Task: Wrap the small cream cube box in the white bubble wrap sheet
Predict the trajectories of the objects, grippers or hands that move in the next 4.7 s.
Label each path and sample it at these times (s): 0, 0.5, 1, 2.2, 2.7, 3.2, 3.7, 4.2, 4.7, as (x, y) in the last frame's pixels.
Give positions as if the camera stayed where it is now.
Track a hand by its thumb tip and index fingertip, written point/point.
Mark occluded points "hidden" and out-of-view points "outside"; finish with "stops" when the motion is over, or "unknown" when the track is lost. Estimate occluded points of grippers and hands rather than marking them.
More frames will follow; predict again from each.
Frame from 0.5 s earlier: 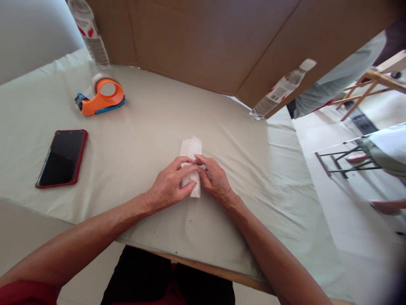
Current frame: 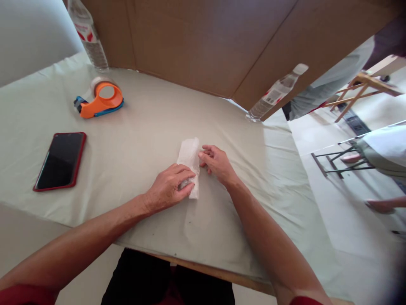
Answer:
white bubble wrap sheet: (190, 164) (192, 163) (191, 162) (188, 179) (184, 184) (189, 186) (187, 178) stops
left hand: (191, 182)/(196, 178) (190, 183)/(195, 179) (190, 182)/(194, 176) (185, 175)/(188, 164) (179, 182)/(189, 165) (188, 185)/(185, 184) (185, 177)/(181, 170) (185, 177)/(186, 177) (188, 180)/(186, 178)
right hand: (197, 154)/(199, 148) (191, 151)/(194, 154) (191, 147)/(191, 145) (189, 183)/(186, 182) (187, 187)/(180, 183) (193, 178)/(193, 172) (191, 188)/(196, 172) (187, 193)/(191, 171) (187, 194)/(186, 178)

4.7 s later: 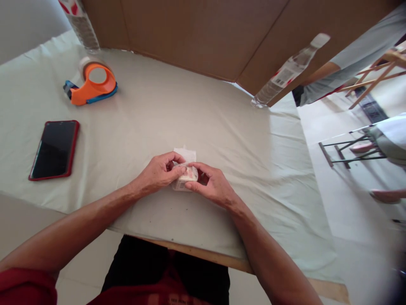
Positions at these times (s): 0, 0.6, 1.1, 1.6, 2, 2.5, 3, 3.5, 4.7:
small cream cube box: (188, 175) (186, 170) (186, 169) (189, 169) (188, 170) (188, 170) (189, 172) (188, 170) (183, 166)
left hand: (185, 169)/(184, 167) (182, 165)/(184, 165) (182, 163)/(182, 165) (182, 164)/(183, 164) (182, 165)/(183, 165) (181, 165)/(183, 163) (183, 167)/(181, 144) (182, 166)/(181, 142) (182, 165)/(179, 141)
right hand: (185, 183)/(184, 168) (190, 166)/(189, 157) (191, 162)/(186, 157) (195, 156)/(194, 152) (192, 157)/(195, 159) (191, 155)/(192, 157) (190, 173)/(184, 147) (188, 169)/(184, 149) (188, 152)/(184, 149)

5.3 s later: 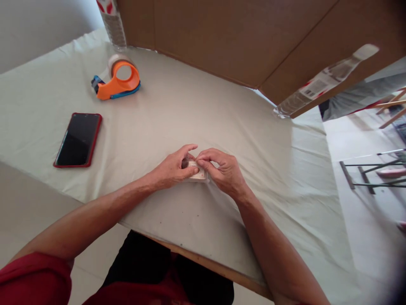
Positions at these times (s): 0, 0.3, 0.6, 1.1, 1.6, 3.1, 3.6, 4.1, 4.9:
white bubble wrap sheet: (197, 171) (194, 170) (193, 171) (196, 172) (197, 172) (198, 174) (198, 174) (198, 174) (198, 152)
small cream cube box: (197, 172) (194, 171) (193, 171) (197, 172) (197, 172) (199, 173) (199, 173) (199, 173) (198, 152)
left hand: (198, 169)/(198, 149) (195, 171)/(199, 152) (191, 170)/(197, 150) (191, 171)/(198, 152) (192, 171)/(199, 154) (176, 180)/(176, 161) (158, 223)/(163, 198) (182, 157)/(181, 151) (195, 153)/(193, 139)
right hand: (200, 160)/(197, 166) (199, 173)/(196, 169) (199, 177)/(194, 166) (209, 170)/(206, 164) (211, 171)/(204, 167) (212, 206)/(214, 184) (204, 248)/(195, 226) (207, 194)/(217, 155) (193, 164)/(205, 139)

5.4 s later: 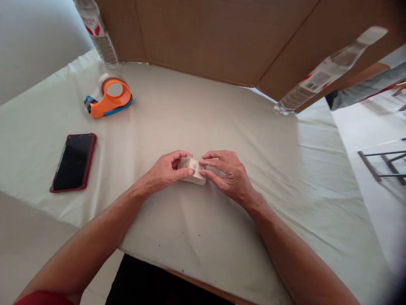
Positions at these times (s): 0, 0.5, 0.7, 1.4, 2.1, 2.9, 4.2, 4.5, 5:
white bubble wrap sheet: (193, 170) (198, 176) (200, 177) (202, 170) (198, 176) (194, 179) (195, 153) (196, 155) (188, 169)
small cream cube box: (195, 170) (200, 176) (201, 181) (203, 176) (195, 193) (190, 195) (191, 171) stops
left hand: (195, 171)/(193, 158) (197, 179)/(199, 162) (198, 186)/(201, 158) (198, 181)/(196, 146) (193, 175)/(195, 174) (189, 167)/(195, 160) (166, 154)/(166, 138) (170, 152)/(178, 142) (170, 168)/(176, 168)
right hand: (201, 170)/(199, 165) (207, 161)/(204, 166) (212, 156)/(210, 162) (209, 158)/(209, 162) (212, 153)/(213, 159) (206, 162)/(210, 162) (219, 154)/(221, 152) (215, 158)/(213, 153) (198, 214)/(201, 218)

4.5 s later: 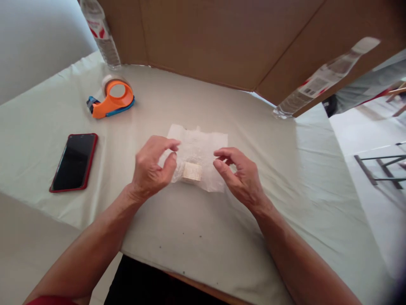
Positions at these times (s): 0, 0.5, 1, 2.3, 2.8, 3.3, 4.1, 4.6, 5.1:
white bubble wrap sheet: (198, 157) (190, 170) (189, 176) (186, 172) (190, 172) (193, 184) stops
small cream cube box: (192, 173) (192, 173) (193, 174) (270, 197) stops
left hand: (173, 153)/(181, 143) (172, 169)/(177, 169) (190, 197)/(194, 153) (190, 201)/(194, 163) (191, 205)/(195, 166) (194, 191)/(194, 164) (193, 198)/(193, 163) (192, 187)/(190, 161) (191, 199)/(191, 160)
right hand: (217, 160)/(214, 155) (200, 215)/(203, 219) (200, 183)/(195, 167) (206, 213)/(195, 195) (203, 172)/(205, 157) unknown

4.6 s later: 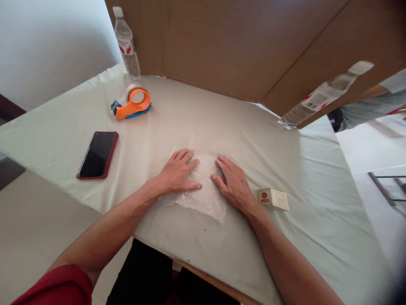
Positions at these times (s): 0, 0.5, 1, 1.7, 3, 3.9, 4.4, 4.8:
white bubble wrap sheet: (201, 183) (200, 183) (200, 174) (198, 173) stops
small cream cube box: (273, 199) (273, 199) (273, 199) (273, 199) (273, 199) (273, 199) (264, 190) (205, 173)
left hand: (199, 185)/(198, 162) (197, 197)/(199, 161) (195, 201)/(199, 162) (192, 202)/(198, 164) (189, 201)/(201, 171) (190, 201)/(201, 171) (189, 202)/(201, 171) (191, 194)/(200, 158)
right hand: (214, 175)/(213, 159) (213, 175)/(214, 160) (213, 175)/(213, 160) (213, 175)/(213, 160) (213, 175)/(212, 160) (249, 189)/(249, 165) (254, 203)/(259, 174) (202, 178)/(201, 162)

